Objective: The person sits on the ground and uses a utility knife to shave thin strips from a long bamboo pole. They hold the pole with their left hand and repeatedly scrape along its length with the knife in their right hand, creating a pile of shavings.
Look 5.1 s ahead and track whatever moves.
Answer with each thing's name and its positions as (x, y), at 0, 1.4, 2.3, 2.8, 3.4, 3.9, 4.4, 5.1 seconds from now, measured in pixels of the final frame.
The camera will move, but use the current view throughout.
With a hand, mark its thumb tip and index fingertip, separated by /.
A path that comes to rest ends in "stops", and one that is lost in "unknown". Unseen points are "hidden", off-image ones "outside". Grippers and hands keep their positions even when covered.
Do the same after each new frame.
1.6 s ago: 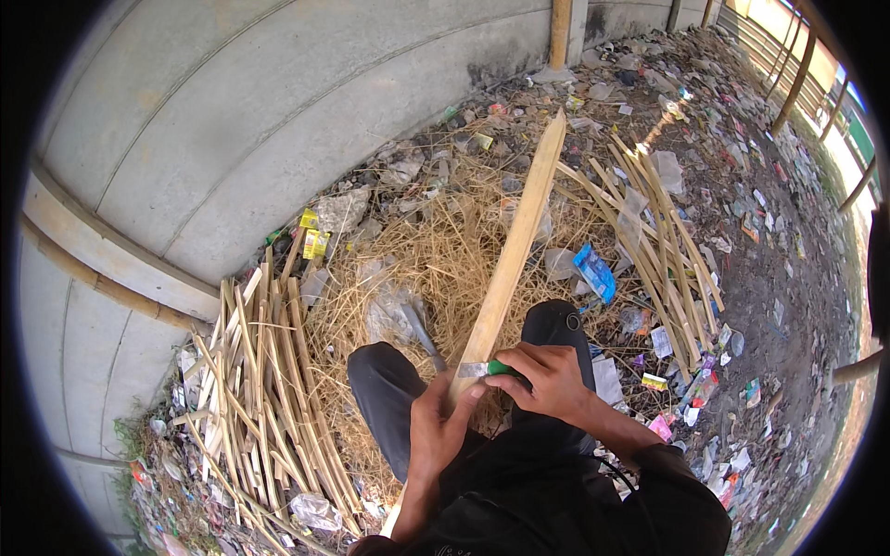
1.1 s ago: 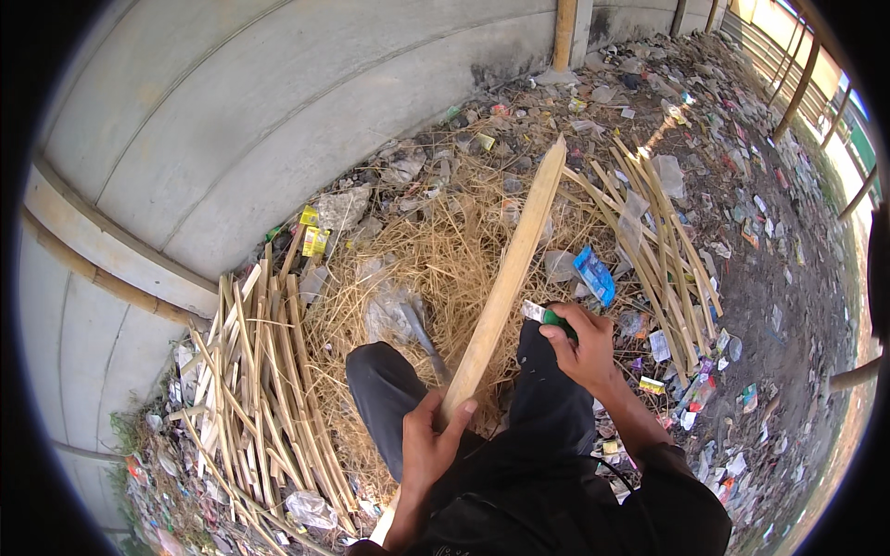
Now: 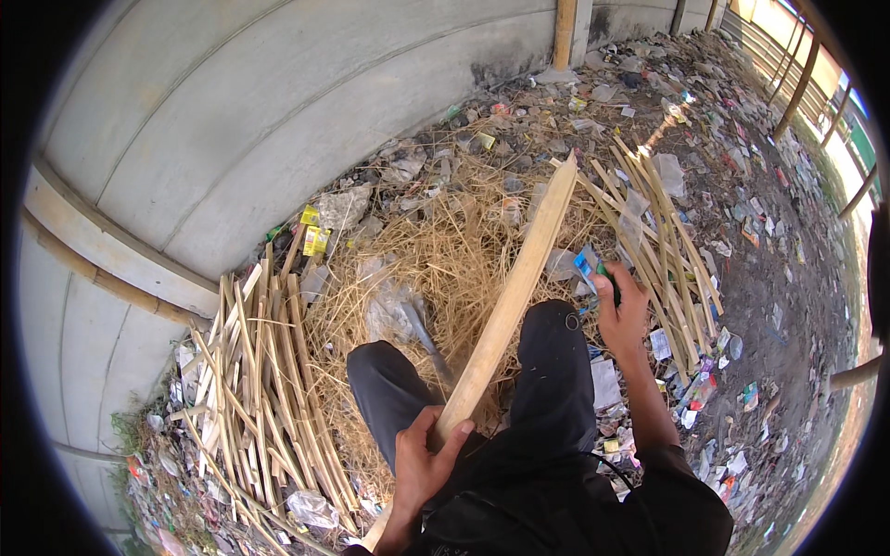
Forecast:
long bamboo slat: (498, 338) (486, 373) (488, 349) (490, 332) (481, 313) (483, 314) (484, 368) (466, 327)
green utility knife: (601, 272) (573, 249) (542, 302) (524, 313) (488, 363) (496, 355) (579, 249) (477, 369)
left hand: (468, 423)/(453, 419) (467, 437)/(449, 437) (469, 410)/(444, 414) (473, 396)/(455, 406) (480, 385)/(454, 384) (474, 388)/(451, 401) (467, 425)/(446, 438) (463, 394)/(450, 397)
right hand: (588, 280)/(595, 273) (567, 253)/(573, 246) (522, 308)/(521, 308) (518, 325)/(518, 315) (483, 379)/(492, 358) (490, 368)/(504, 348) (565, 263)/(574, 256) (473, 381)/(481, 363)

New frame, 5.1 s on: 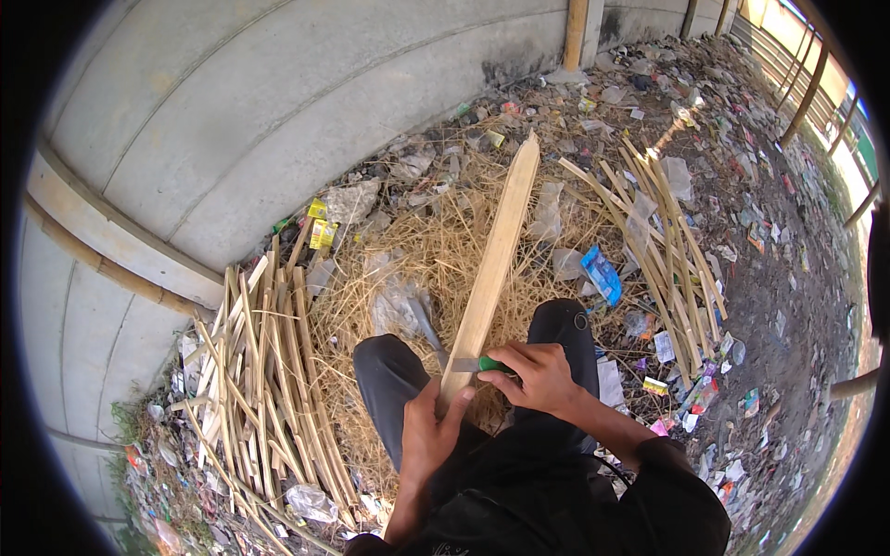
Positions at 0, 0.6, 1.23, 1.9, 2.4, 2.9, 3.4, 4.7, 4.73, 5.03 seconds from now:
long bamboo slat: (476, 322) (485, 366) (482, 333) (480, 334) (476, 358) (469, 386) (412, 356) (479, 179) (482, 178) (516, 202)
green utility knife: (485, 364) (571, 260) (488, 369) (504, 338) (543, 262) (569, 209) (545, 250) (540, 296) (543, 294) (594, 230)
left hand: (470, 389)/(456, 393) (470, 422)/(463, 430) (466, 393)/(472, 397) (471, 393)/(467, 401) (460, 417)/(453, 432) (450, 437)/(439, 451) (416, 383)/(392, 389) (519, 376)/(529, 360) (514, 380)/(525, 365) (482, 417)/(494, 408)
right hand: (481, 376)/(490, 359) (556, 275)/(565, 265) (485, 381)/(493, 365) (494, 358)/(505, 341) (535, 270)/(544, 259) (560, 217)/(565, 214) (524, 259)/(530, 237) (507, 292)/(508, 285) (511, 290)/(509, 281) (556, 224)/(546, 204)

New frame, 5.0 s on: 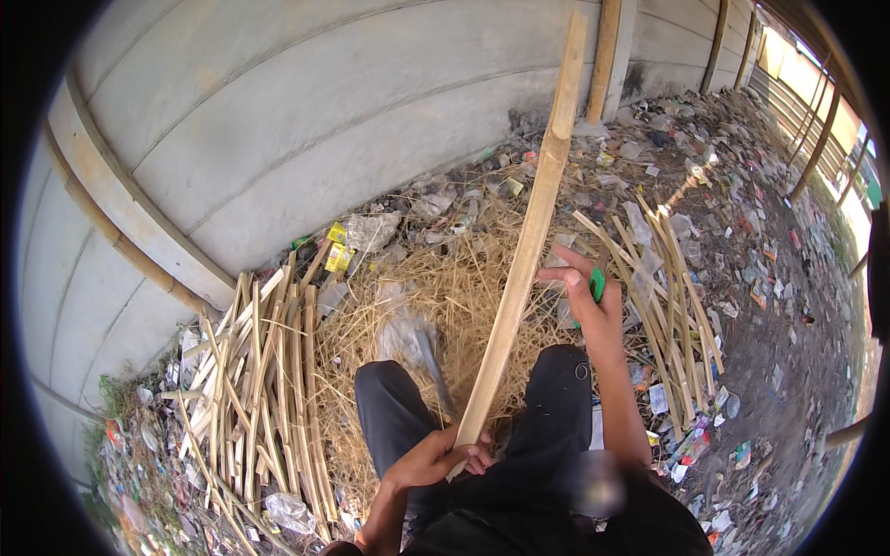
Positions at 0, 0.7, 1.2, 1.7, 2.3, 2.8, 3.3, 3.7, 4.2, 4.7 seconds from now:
long bamboo slat: (530, 250) (495, 325) (485, 354) (489, 371) (485, 360) (490, 355) (490, 356) (497, 392) (485, 367) (485, 368)
green utility knife: (598, 281) (516, 353) (580, 308) (541, 334) (527, 380) (502, 395) (503, 395) (612, 305) (499, 399) (503, 397)
left hand: (475, 446)/(488, 439) (438, 446)/(411, 400) (437, 450)/(436, 442) (443, 438)/(450, 414) (459, 405)/(478, 426) (471, 404)/(477, 411) (470, 405)/(474, 423) (465, 435)/(469, 456) (468, 408)/(469, 426) (470, 409)/(470, 426)
right hand: (563, 273)/(556, 254) (478, 362)/(477, 351) (549, 303)/(534, 287) (506, 337)/(503, 350) (520, 392)/(528, 368) (499, 409)/(504, 384) (502, 407)/(507, 384) (591, 319)/(602, 306) (496, 410)/(499, 386) (498, 408)/(504, 387)

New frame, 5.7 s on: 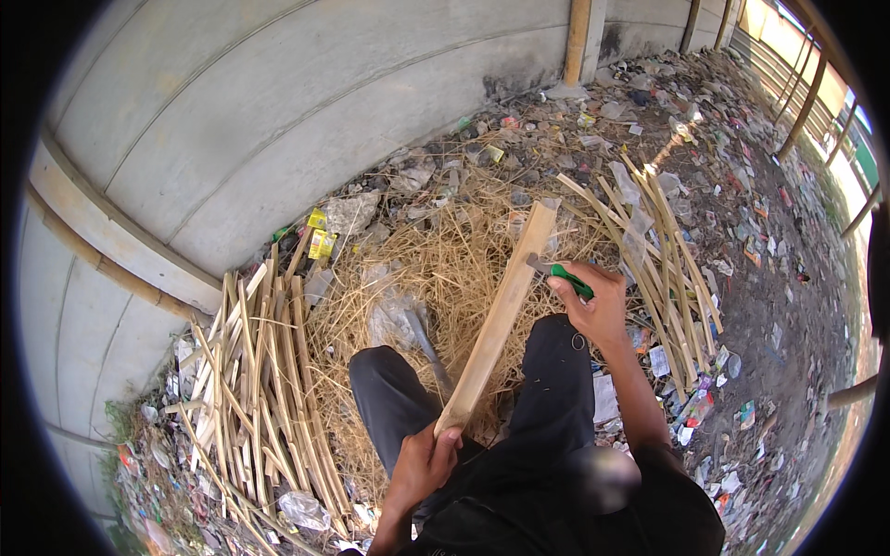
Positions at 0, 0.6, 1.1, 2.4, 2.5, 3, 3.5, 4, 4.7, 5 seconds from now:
long bamboo slat: (473, 381) (441, 377) (466, 347) (462, 358) (463, 354) (456, 369) (463, 406) (450, 387) (444, 393) (434, 392)
green utility knife: (559, 272) (559, 270) (487, 374) (494, 365) (492, 363) (505, 332) (599, 214) (542, 277) (618, 213) (582, 232)
left hand: (455, 426)/(455, 445) (431, 411)/(441, 433) (455, 391)/(461, 408) (449, 407)/(456, 428) (448, 406)/(455, 427) (444, 415)/(449, 437) (441, 452)/(442, 473) (436, 433)/(440, 453) (432, 437)/(434, 458) (423, 436)/(428, 457)
right hand: (550, 280)/(556, 264) (548, 280)/(554, 271) (482, 388)/(491, 366) (488, 376)/(499, 357) (487, 374)/(498, 354) (498, 338)/(508, 324) (585, 215)/(589, 213) (515, 284)/(518, 273) (582, 219)/(581, 220) (577, 236)/(580, 217)

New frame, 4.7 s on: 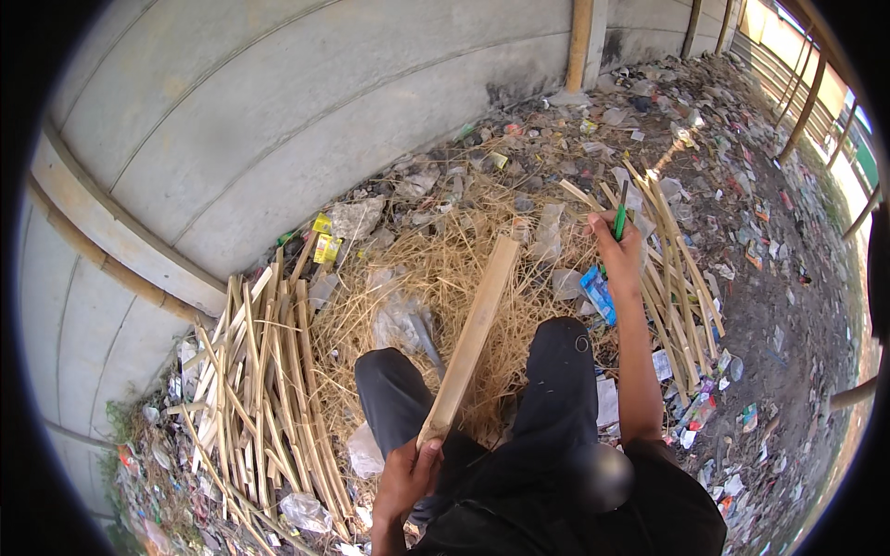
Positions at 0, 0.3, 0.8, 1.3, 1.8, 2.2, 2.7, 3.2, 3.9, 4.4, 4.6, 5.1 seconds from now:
long bamboo slat: (449, 395) (439, 394) (452, 375) (471, 358) (469, 351) (469, 354) (465, 375) (470, 410) (477, 377) (481, 371) (473, 365) (476, 359)
green utility knife: (620, 217) (585, 236) (532, 302) (497, 372) (485, 383) (488, 379) (526, 317) (598, 218) (556, 289) (555, 305) (533, 328) (503, 367)
left hand: (436, 438)/(438, 459) (427, 437)/(432, 458) (439, 418)/(448, 439) (465, 407)/(465, 402) (466, 401)/(467, 400) (465, 403)/(465, 405) (459, 424)/(459, 427) (452, 456)/(450, 465) (469, 425)/(455, 420) (482, 398)/(482, 397) stops
right hand: (585, 223)/(584, 224) (580, 240)/(583, 221) (527, 313)/(532, 299) (493, 385)/(500, 363) (480, 397)/(488, 374) (483, 393)/(491, 372) (522, 324)/(531, 308) (588, 224)/(592, 222) (524, 294)/(529, 318) (527, 310)/(526, 315) (521, 340)/(526, 321) (496, 379)/(507, 358)

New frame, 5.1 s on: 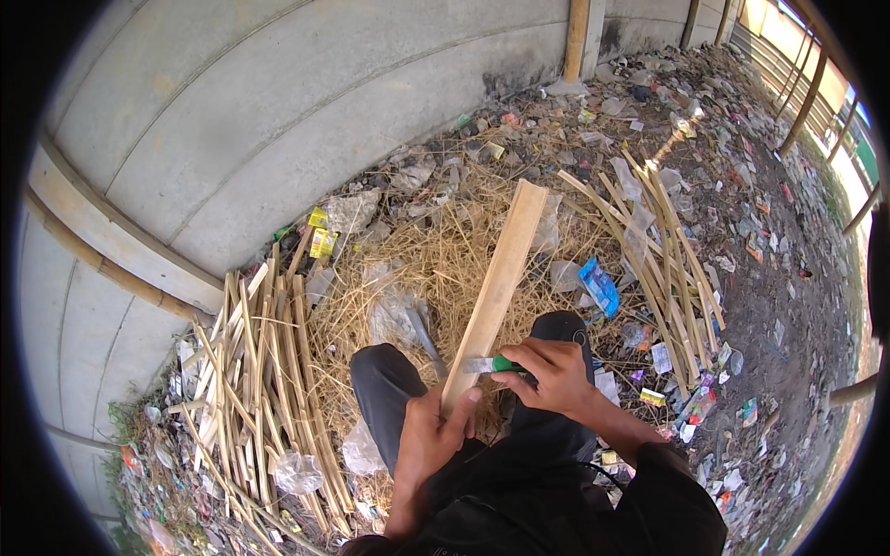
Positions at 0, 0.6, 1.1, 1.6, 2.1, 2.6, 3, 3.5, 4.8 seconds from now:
long bamboo slat: (471, 356) (468, 362) (472, 412) (463, 380) (466, 370) (467, 372) (465, 405) (464, 383) (467, 416)
green utility knife: (499, 364) (498, 365) (620, 229) (504, 361) (497, 374) (501, 366) (590, 267) (504, 378) (603, 252)
left hand: (474, 391)/(474, 399) (471, 399)/(468, 417) (470, 440)/(462, 459) (466, 409)/(470, 411) (471, 400)/(472, 392) (469, 403)/(473, 401) (463, 429)/(466, 435) (460, 408)/(465, 428) (460, 435)/(460, 455)
right hand: (493, 376)/(504, 355) (493, 375)/(505, 355) (602, 238)/(607, 231) (496, 373)/(507, 353) (489, 386)/(498, 364) (496, 379)/(506, 358) (574, 281)/(586, 269) (496, 390)/(507, 367) (589, 259)/(599, 253)

